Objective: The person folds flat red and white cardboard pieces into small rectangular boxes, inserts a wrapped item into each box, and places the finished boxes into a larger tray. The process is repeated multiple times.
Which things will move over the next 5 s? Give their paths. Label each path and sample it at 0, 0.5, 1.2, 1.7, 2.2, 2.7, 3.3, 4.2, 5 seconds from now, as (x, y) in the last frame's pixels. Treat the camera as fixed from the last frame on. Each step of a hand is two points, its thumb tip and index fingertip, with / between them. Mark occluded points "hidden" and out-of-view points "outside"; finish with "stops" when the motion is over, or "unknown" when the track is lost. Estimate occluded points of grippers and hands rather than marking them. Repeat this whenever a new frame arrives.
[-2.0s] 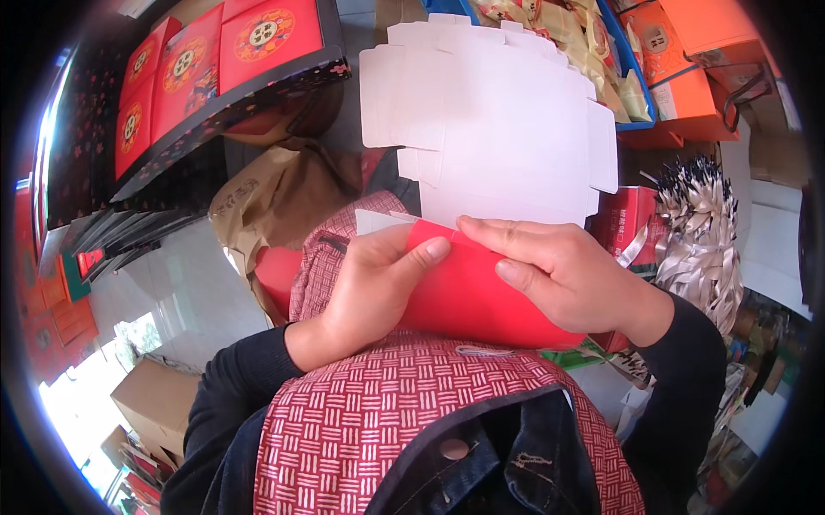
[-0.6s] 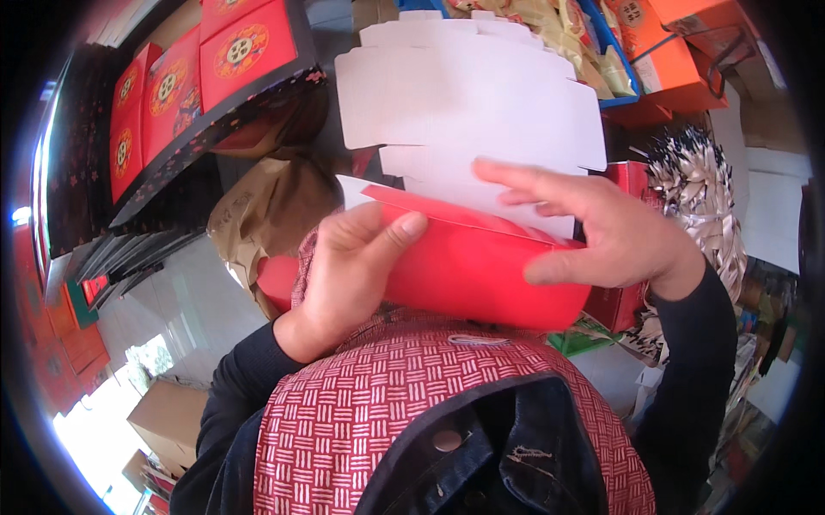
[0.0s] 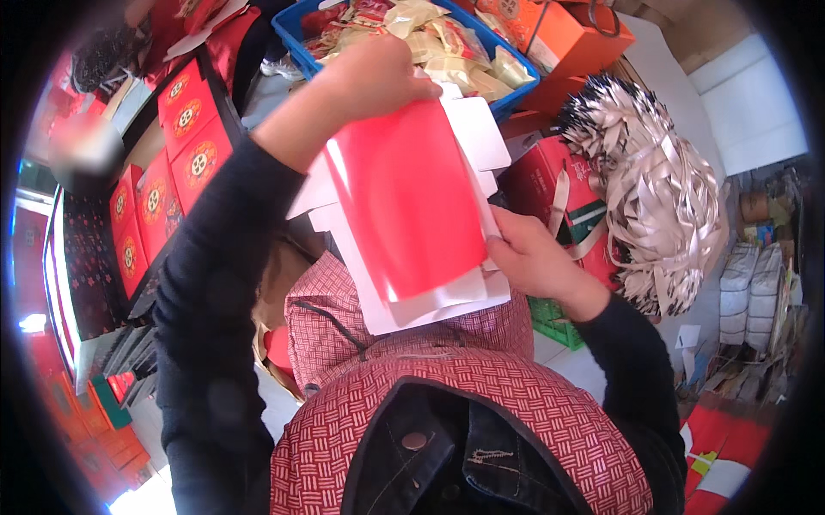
red cardboard box: (406, 200) (397, 171) (395, 168) (386, 165) (391, 170) (390, 164) (385, 168) (379, 171) (377, 173)
left hand: (431, 81)/(409, 69) (421, 234)/(417, 219) (411, 233)/(410, 208) (415, 235)/(413, 209) (414, 235)/(417, 211) (412, 234)/(415, 211) (414, 233)/(412, 203) (421, 235)/(411, 202) (426, 233)/(428, 211)
right hand: (489, 242)/(459, 213) (453, 233)/(445, 197) (449, 201)/(445, 190) (445, 203)/(443, 185) (455, 213)/(454, 182) (447, 215)/(458, 178) (439, 226)/(447, 189) (437, 227)/(441, 191) (442, 230)/(437, 194)

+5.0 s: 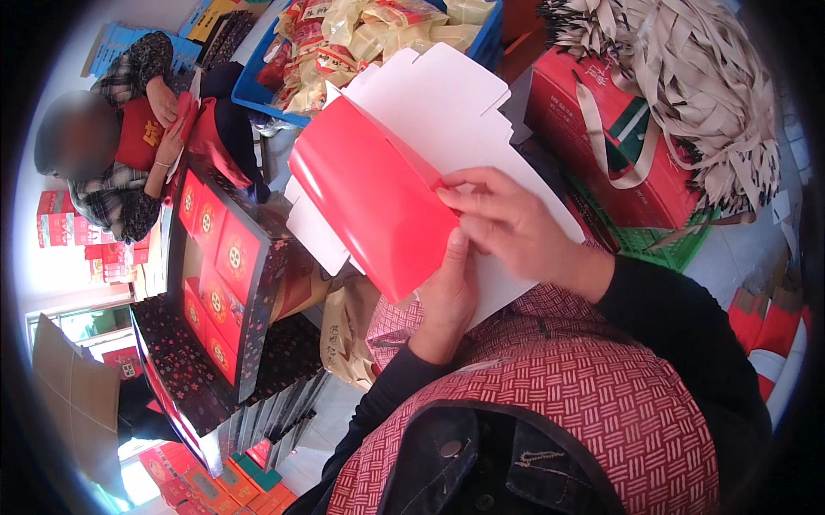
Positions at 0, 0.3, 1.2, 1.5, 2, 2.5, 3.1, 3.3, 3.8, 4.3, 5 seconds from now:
red cardboard box: (374, 196) (399, 183) (432, 251) (431, 243) (412, 254) (411, 248) (407, 248) (399, 248) (396, 246) (408, 247) (439, 238)
left hand: (458, 228)/(452, 202) (472, 242)/(485, 225) (382, 225)/(340, 182) (350, 209)/(356, 181) (334, 235)/(355, 200) (332, 215)/(345, 187) (351, 207)/(345, 187) (353, 209)/(322, 181) (362, 213)/(321, 174) (376, 210)/(347, 183) (380, 210)/(356, 175)
right hand: (467, 223)/(444, 185) (425, 203)/(434, 133) (452, 157)/(433, 133) (450, 148)/(434, 139) (454, 157)/(434, 145) (432, 143)/(429, 128) (336, 166)/(350, 165) (346, 184)/(337, 174) (350, 174)/(339, 168) (359, 174)/(357, 170) (452, 128)/(442, 119)

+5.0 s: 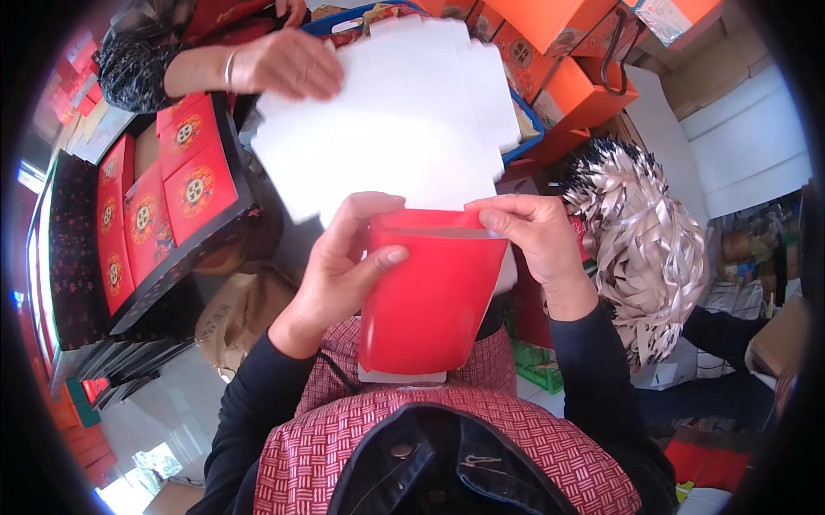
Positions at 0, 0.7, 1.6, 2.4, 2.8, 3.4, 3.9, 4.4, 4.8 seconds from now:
red cardboard box: (428, 294) (420, 305) (422, 296) (421, 301) (432, 307) (431, 314) (415, 273) (385, 301) (365, 289)
pale yellow wrapped snack: hidden (453, 126) (453, 126) (453, 126) (453, 126) (453, 126) (453, 126) (447, 123) (458, 99)
left hand: (403, 250)/(398, 209) (409, 257)/(404, 211) (385, 240)/(383, 220) (410, 300)/(385, 215) (426, 332)/(388, 274) (424, 327)/(395, 284) (358, 245)/(328, 223) (314, 264)/(308, 225) (289, 274)/(294, 255)
right hand: (480, 220)/(472, 207) (435, 236)/(425, 221) (487, 229)/(480, 224) (448, 251)/(440, 236) (469, 282)/(459, 266) (467, 291)/(457, 279) (462, 249)/(458, 177) (442, 151)/(436, 124) (468, 110)/(473, 94)

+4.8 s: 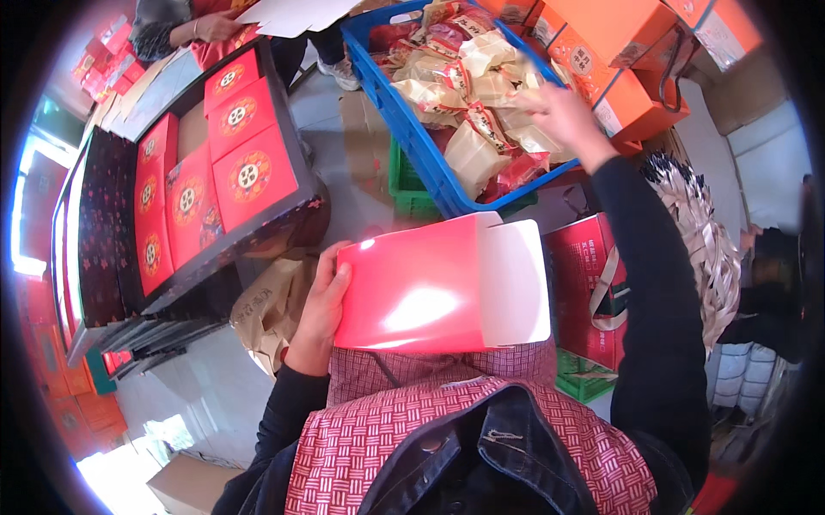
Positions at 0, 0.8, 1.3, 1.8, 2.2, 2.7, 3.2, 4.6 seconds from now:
red cardboard box: (423, 286) (454, 285) (463, 229) (491, 342) (491, 320) (478, 302) (488, 306) (486, 312)
pale yellow wrapped snack: (526, 103) (576, 308) hidden hidden hidden hidden hidden hidden
left hand: (346, 264)/(352, 245) (378, 268)/(390, 244) (377, 263)/(375, 244) (446, 338)/(440, 284) (448, 265)/(460, 252) (418, 251)/(432, 247) (449, 254)/(459, 244) (459, 262)/(455, 240)
right hand: (535, 115)/(541, 99) (624, 276)/(594, 276) (558, 299)/(594, 232) (535, 325)/(575, 274) (536, 287)/(536, 257) (522, 239)/(517, 245) (504, 246)/(485, 232) (537, 238)/(531, 233)

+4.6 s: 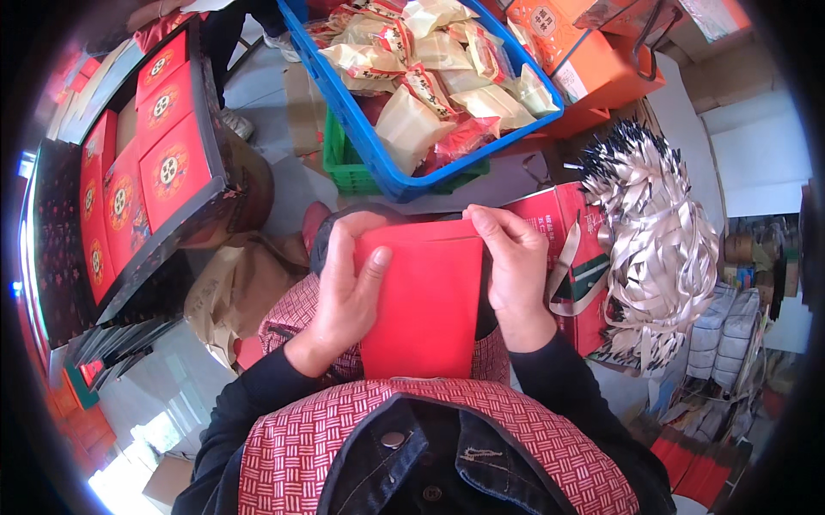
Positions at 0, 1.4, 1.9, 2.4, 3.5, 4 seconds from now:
red cardboard box: (420, 303) (426, 310) (414, 311) (408, 319) (419, 321) (432, 325)
left hand: (384, 248)/(379, 222) (411, 273)/(406, 243) (405, 290)/(394, 237) (348, 269)/(380, 255) (374, 275)/(384, 272) (404, 321)/(391, 247)
right hand: (479, 215)/(472, 208) (487, 229)/(472, 220) (463, 232)/(438, 233) (475, 247)/(447, 255) (500, 252)/(463, 253) (478, 312)/(501, 233)

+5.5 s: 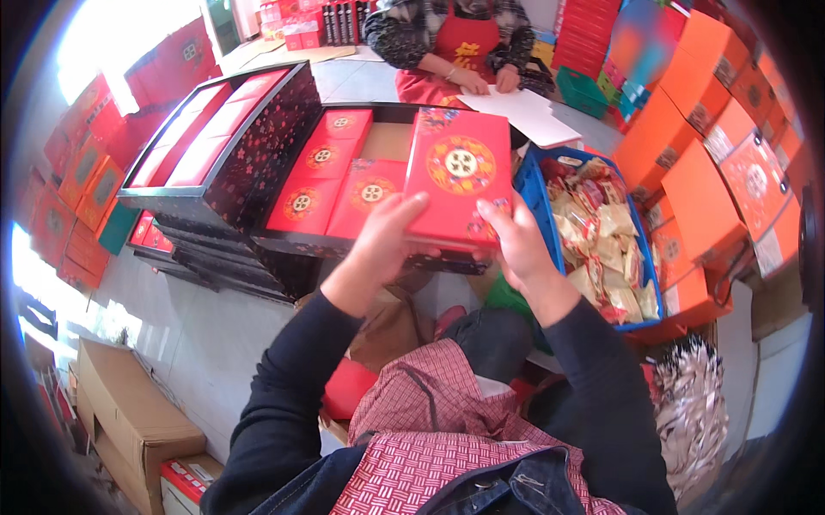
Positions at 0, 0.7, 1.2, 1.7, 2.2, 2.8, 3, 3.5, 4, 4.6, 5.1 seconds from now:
red cardboard box: (458, 176) (365, 125) (387, 134) (390, 130) (401, 125) (399, 124) (401, 126) (402, 137) stops
left hand: (421, 195)/(431, 197) (347, 119)/(348, 118) (366, 126)/(365, 128) (358, 149)/(352, 142) (388, 166)/(380, 160) (374, 164)/(377, 158) (374, 162)/(378, 156) (388, 108)/(389, 99) (395, 124)/(388, 107) (397, 130)/(386, 115) (312, 232)/(314, 210)
right hand: (480, 201)/(480, 187) (418, 149)/(418, 146) (420, 138)/(421, 127) (401, 160)/(387, 129) (407, 145)/(384, 132) (408, 146)/(385, 135) (409, 150)/(389, 139) (447, 137)/(449, 121) (486, 149)/(498, 136) (487, 153)/(499, 141) (490, 175)/(486, 162)

